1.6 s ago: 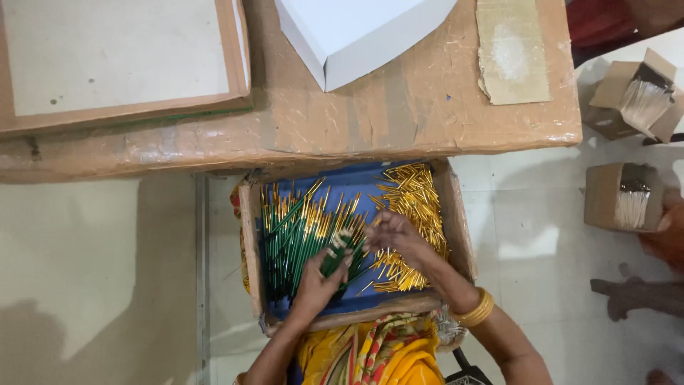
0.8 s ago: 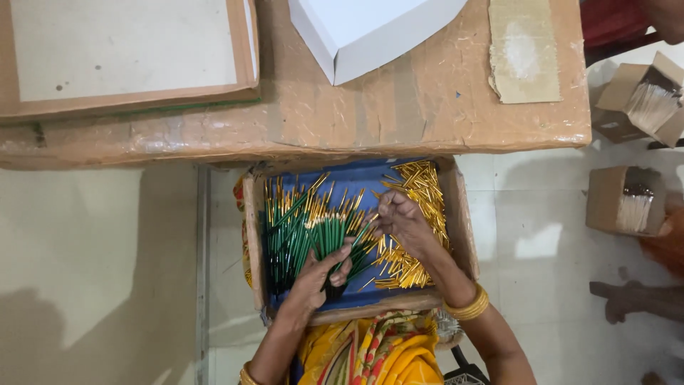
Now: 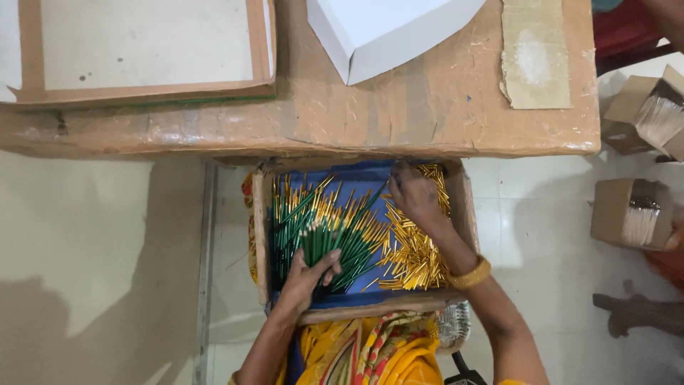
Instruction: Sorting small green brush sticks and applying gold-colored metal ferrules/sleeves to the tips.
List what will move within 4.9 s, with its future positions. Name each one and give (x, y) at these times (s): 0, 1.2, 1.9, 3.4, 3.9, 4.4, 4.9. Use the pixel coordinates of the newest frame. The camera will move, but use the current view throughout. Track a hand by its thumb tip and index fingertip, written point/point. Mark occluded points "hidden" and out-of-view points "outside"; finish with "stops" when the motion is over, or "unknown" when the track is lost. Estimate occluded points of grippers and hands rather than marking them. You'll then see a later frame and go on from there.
bundle of bare green brush sticks: (318, 246) (342, 252) (329, 245) (338, 240) (338, 240) (320, 259) (334, 241)
left hand: (336, 253)/(338, 241) (345, 263)/(347, 248) (349, 254)/(352, 242) (356, 247)/(362, 237) (359, 247)/(363, 239) (329, 264)/(333, 257) (351, 250)/(357, 242)
right hand: (390, 179)/(397, 168) (360, 235)/(351, 229) (391, 194)/(392, 190) (416, 192)/(410, 182) (387, 213)/(388, 217) (394, 204)/(388, 188) (388, 210)/(388, 212)

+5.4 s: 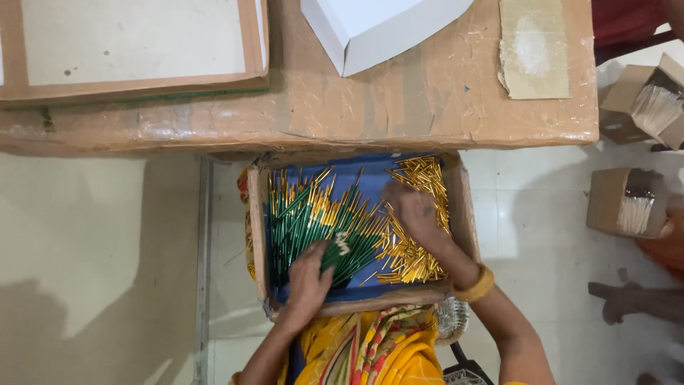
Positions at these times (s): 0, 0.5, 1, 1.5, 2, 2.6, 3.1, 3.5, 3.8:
bundle of bare green brush sticks: (333, 252) (322, 241) (343, 233) (345, 237) (344, 243) (332, 237) (325, 241) (340, 237) (343, 246)
left hand: (331, 262)/(328, 239) (340, 250)/(339, 250) (358, 241)/(366, 235) (339, 247)/(342, 225) (339, 257)/(338, 234) (343, 245)/(342, 241) (344, 248)/(342, 233) (358, 245)/(364, 236) (362, 252)/(368, 243)
right hand: (394, 200)/(387, 194) (405, 183)/(399, 174) (397, 202)/(399, 206) (393, 214)/(387, 210) (395, 203)/(394, 197) (409, 182)/(412, 176) (414, 191)/(408, 183) (408, 204)/(400, 204) (398, 211)/(395, 215)

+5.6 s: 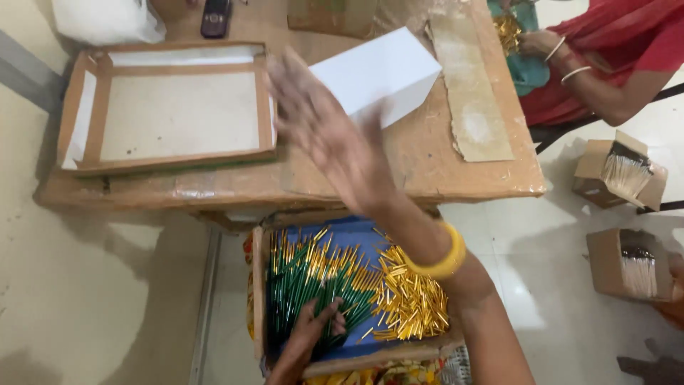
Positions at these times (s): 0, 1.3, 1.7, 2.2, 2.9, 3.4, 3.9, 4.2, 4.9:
bundle of bare green brush sticks: (324, 299) (322, 276) (330, 281) (310, 312) (338, 276) (335, 280) (307, 306) (318, 299) (336, 302)
left hand: (334, 300)/(340, 300) (338, 287)/(343, 277) (350, 292)/(355, 286) (319, 316)/(324, 308) (349, 287)/(356, 279) (351, 288)/(356, 283) (317, 311)/(321, 305) (334, 299)/(340, 288) (339, 310)/(340, 294)
right hand: (381, 104)/(302, 59) (371, 240)/(372, 241) (372, 260)/(372, 264) (381, 244)/(381, 237) (383, 251)/(381, 251) (376, 257)/(376, 261) (379, 262)/(375, 256) (371, 250)/(371, 249) (360, 274)/(360, 279)

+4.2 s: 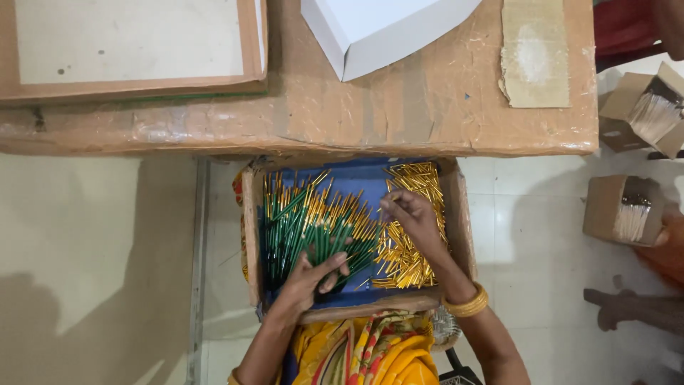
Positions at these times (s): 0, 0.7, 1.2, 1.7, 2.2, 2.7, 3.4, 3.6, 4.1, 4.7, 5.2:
bundle of bare green brush sticks: (324, 251) (342, 253) (310, 259) (310, 249) (330, 243) (334, 250) (334, 243) (334, 243) (311, 259) (337, 240) (339, 237)
left hand: (342, 254)/(348, 240) (346, 262)/(347, 244) (319, 263)/(324, 256) (320, 258)/(318, 241) (343, 252)/(354, 242) (327, 261)/(330, 240) (344, 254)/(354, 245) (349, 256)/(354, 246) (321, 262)/(322, 252) (349, 249)/(356, 234) (349, 246)/(360, 236)
right hand: (385, 201)/(385, 200) (370, 225)/(369, 230) (399, 183)/(399, 179) (403, 187)/(400, 185) (387, 208)/(384, 209) (380, 203)/(381, 209) (382, 213)/(379, 213) (377, 218)/(378, 221) (393, 191)/(393, 184) (397, 185)/(400, 188) (386, 207)/(382, 209)

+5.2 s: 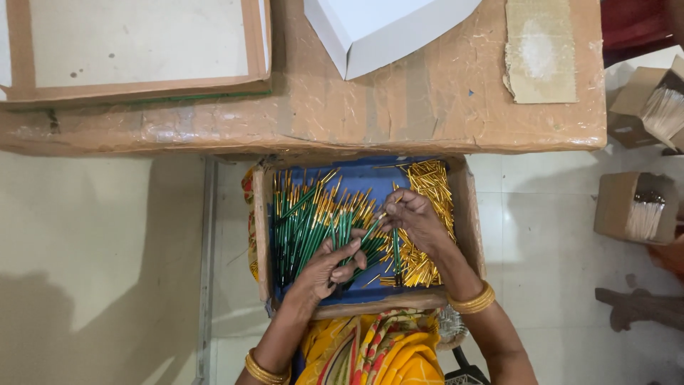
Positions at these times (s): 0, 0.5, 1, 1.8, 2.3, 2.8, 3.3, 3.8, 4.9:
bundle of bare green brush sticks: (343, 234) (322, 247) (332, 241) (337, 244) (318, 253) (343, 240) (350, 246) (323, 252) (342, 245)
left hand: (354, 243)/(364, 233) (329, 253)/(328, 236) (342, 250)/(352, 239) (351, 252)/(357, 245) (326, 259)/(331, 251) (348, 251)/(359, 243) (347, 255)/(349, 240) (333, 255)/(330, 236) (340, 251)/(346, 234)
right hand: (390, 205)/(387, 206) (381, 189)/(387, 181) (380, 206)/(377, 206) (378, 218)/(381, 220) (406, 182)/(404, 176) (383, 209)/(382, 210) (374, 214)/(376, 218) (402, 186)/(397, 175) (383, 217)/(380, 216)

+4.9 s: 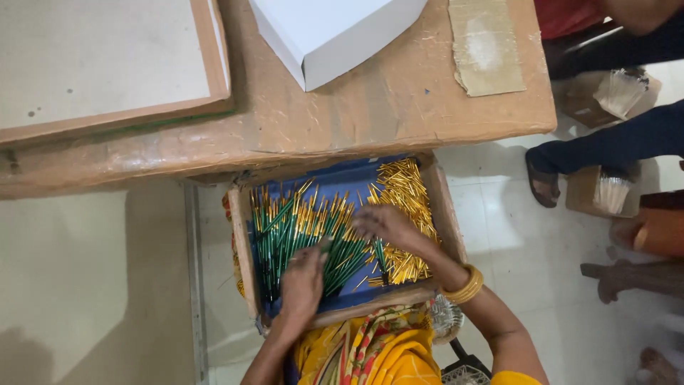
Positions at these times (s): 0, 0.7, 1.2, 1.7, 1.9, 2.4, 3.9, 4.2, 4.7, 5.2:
bundle of bare green brush sticks: (323, 250) (312, 257) (322, 252) (344, 251) (344, 251) hidden hidden hidden hidden hidden
bunch of green brushes with gold ferrules: (306, 237) (306, 237) (306, 237) (306, 237) (306, 237) (306, 237) (319, 234) (319, 233) (332, 229) (366, 234)
left hand: (321, 256)/(326, 239) (315, 264)/(316, 251) (323, 257)/(322, 241) (336, 251)/(351, 248) (338, 252)/(346, 252) (288, 233)/(283, 231) (304, 232)/(262, 205) (317, 222)/(264, 200) (336, 254)/(308, 231) (361, 266)/(341, 228)
right hand: (361, 219)/(359, 219) (391, 190)/(391, 184) (400, 179)/(402, 180) (367, 216)/(365, 218) (365, 221)/(365, 224) (371, 237)/(383, 235) (361, 264)/(361, 248) (350, 244)/(347, 240) (328, 239)/(326, 234) (352, 248)/(353, 237)

